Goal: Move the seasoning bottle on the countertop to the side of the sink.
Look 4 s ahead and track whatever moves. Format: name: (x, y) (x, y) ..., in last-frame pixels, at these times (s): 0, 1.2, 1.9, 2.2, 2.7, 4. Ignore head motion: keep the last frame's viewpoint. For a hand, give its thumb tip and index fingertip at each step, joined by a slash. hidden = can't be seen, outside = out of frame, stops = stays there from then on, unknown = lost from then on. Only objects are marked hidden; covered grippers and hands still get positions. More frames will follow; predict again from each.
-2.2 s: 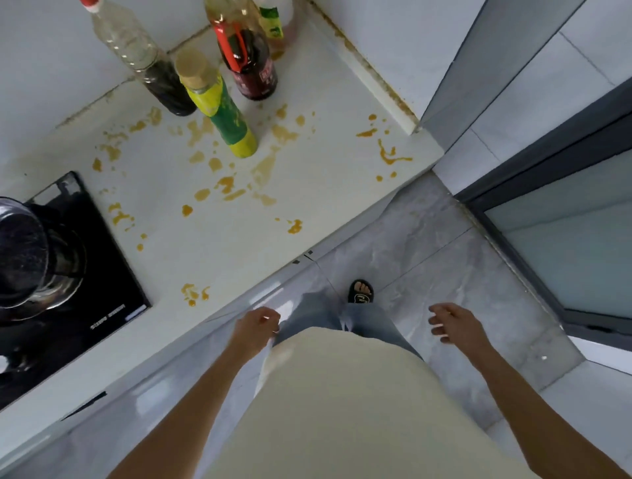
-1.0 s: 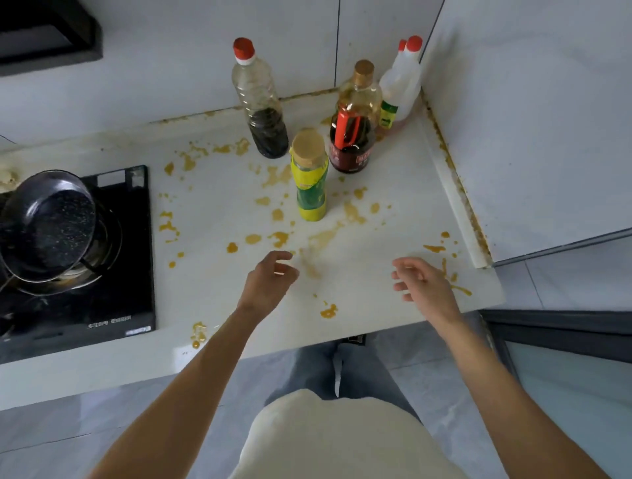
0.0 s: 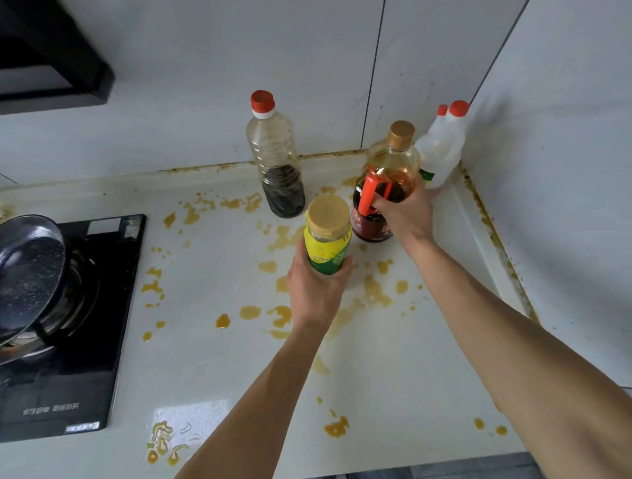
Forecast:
yellow-green bottle with tan cap: (328, 239) (242, 374) outside outside outside outside
dark sauce bottle with red handle: (385, 186) (441, 362) (461, 474) (381, 473) outside outside
left hand: (351, 259)/(321, 233) (272, 413)/(245, 369) outside outside outside outside
right hand: (364, 191)/(390, 172) (410, 391)/(438, 346) outside/(454, 456) outside/(358, 468) outside outside

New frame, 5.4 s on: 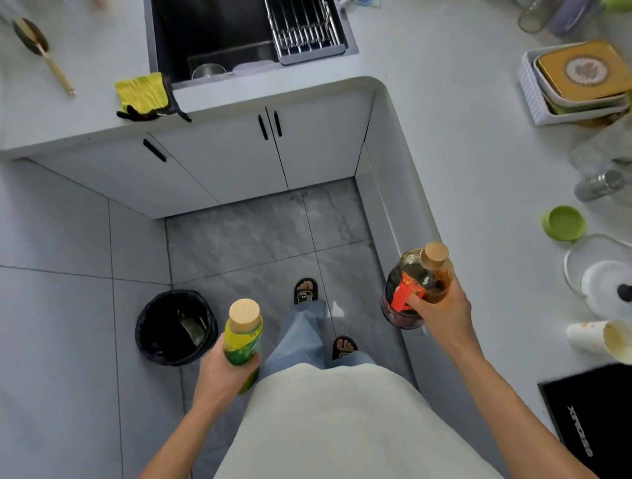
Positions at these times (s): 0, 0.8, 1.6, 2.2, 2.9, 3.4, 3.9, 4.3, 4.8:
yellow-green bottle with tan cap: (243, 341) (300, 135) (309, 49) outside outside stops
dark sauce bottle with red handle: (417, 286) (432, 212) (429, 61) outside outside stops
left hand: (261, 361)/(248, 341) (305, 150)/(301, 139) (313, 58)/(309, 52) outside outside outside (381, 39)/(385, 43) (343, 78)/(349, 85) (366, 119)/(365, 132)
right hand: (402, 295)/(423, 267) (419, 222)/(444, 203) (412, 74)/(440, 58) (460, 1)/outside outside outside (436, 62)/(436, 63) (420, 119)/(419, 116) (324, 222)/(321, 219)

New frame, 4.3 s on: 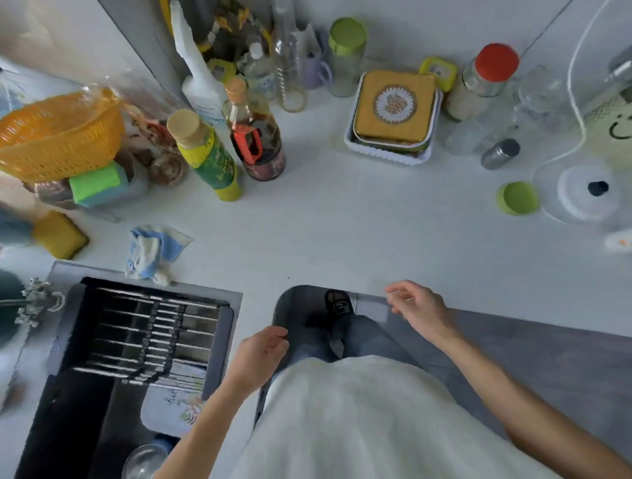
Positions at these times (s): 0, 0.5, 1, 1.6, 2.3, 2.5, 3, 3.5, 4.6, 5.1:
left hand: (281, 344)/(285, 333) (348, 342)/(353, 341) (472, 396)/(466, 390) (538, 372)/(534, 376) outside outside outside outside outside outside
right hand: (391, 299)/(384, 295) (451, 447)/(445, 449) outside outside outside outside outside outside outside outside

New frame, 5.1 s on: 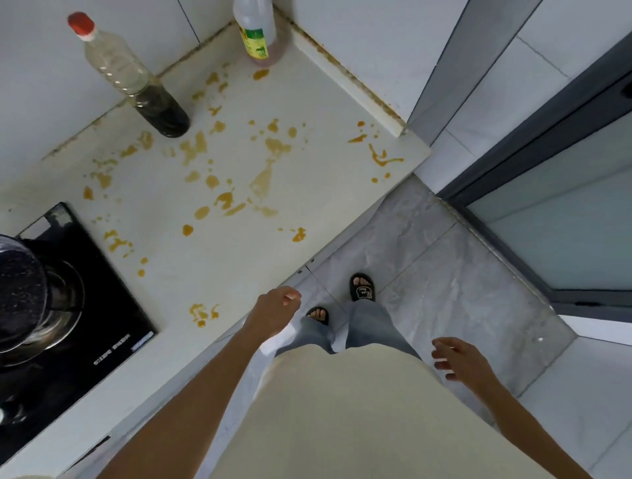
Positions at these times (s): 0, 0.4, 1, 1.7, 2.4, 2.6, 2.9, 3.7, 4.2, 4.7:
clear red-capped bottle of dark liquid: (132, 79) (132, 79) (132, 79) (132, 79) (133, 90) (131, 89) (133, 90) (177, 140) (226, 233) (244, 285)
white plastic jug with two red caps: (256, 28) (256, 28) (256, 28) (256, 28) (263, 22) (263, 18) (263, 19) (310, 83) (347, 157) (348, 185)
left hand: (294, 299)/(300, 302) (295, 332)/(306, 331) (284, 328)/(291, 326) (223, 176)/(223, 170) (176, 96)/(125, 102) (177, 95)/(137, 99) (176, 94)/(138, 99) (223, 149)/(183, 151) (266, 243)/(220, 242) (289, 284)/(249, 294)
right hand: (436, 346)/(434, 348) (431, 249)/(428, 252) (366, 208)/(364, 213) (289, 108)/(290, 101) (239, 41)/(263, 2) (237, 46)/(261, 10) (239, 44)/(254, 11) (293, 107)/(294, 68) (333, 181)/(332, 146) (348, 213)/(339, 177)

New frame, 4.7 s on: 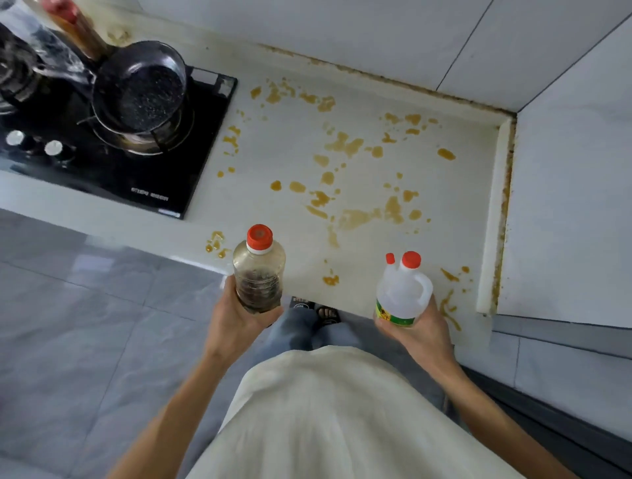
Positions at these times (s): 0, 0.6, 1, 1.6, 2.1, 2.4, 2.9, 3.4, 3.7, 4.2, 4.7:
clear red-capped bottle of dark liquid: (259, 272) (184, 449) outside outside outside outside outside outside outside outside outside
white plastic jug with two red caps: (403, 293) (279, 294) (185, 321) (132, 285) outside outside outside outside outside outside outside
left hand: (283, 310)/(254, 280) (225, 457)/(183, 461) outside (4, 445)/outside outside outside outside outside outside outside outside
right hand: (377, 321)/(403, 290) (273, 342)/(274, 289) (180, 373)/(169, 323) (109, 334)/(109, 290) outside outside outside outside outside outside outside

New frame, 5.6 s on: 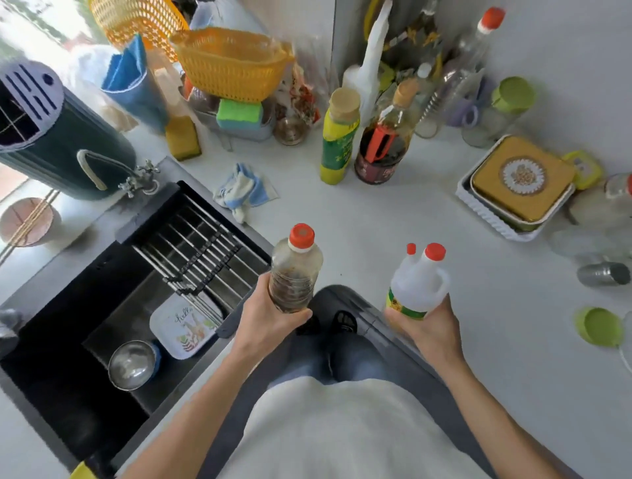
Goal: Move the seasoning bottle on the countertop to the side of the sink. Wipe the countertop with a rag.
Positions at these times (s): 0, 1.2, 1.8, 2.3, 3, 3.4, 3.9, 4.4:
clear red-capped bottle of dark liquid: (294, 271) (334, 200) (346, 190) (346, 190) (346, 190) hidden hidden hidden
white plastic jug with two red caps: (418, 284) (384, 206) (388, 196) (388, 196) (388, 196) hidden hidden hidden
left hand: (311, 315)/(286, 280) (360, 211)/(331, 188) (297, 298)/(304, 292) (253, 364)/(258, 356) outside outside outside outside
right hand: (387, 313)/(416, 289) (357, 212)/(385, 190) (373, 297)/(369, 290) (367, 337)/(362, 332) (258, 419)/(250, 422) (252, 462)/(248, 463) (199, 454)/(196, 455) outside

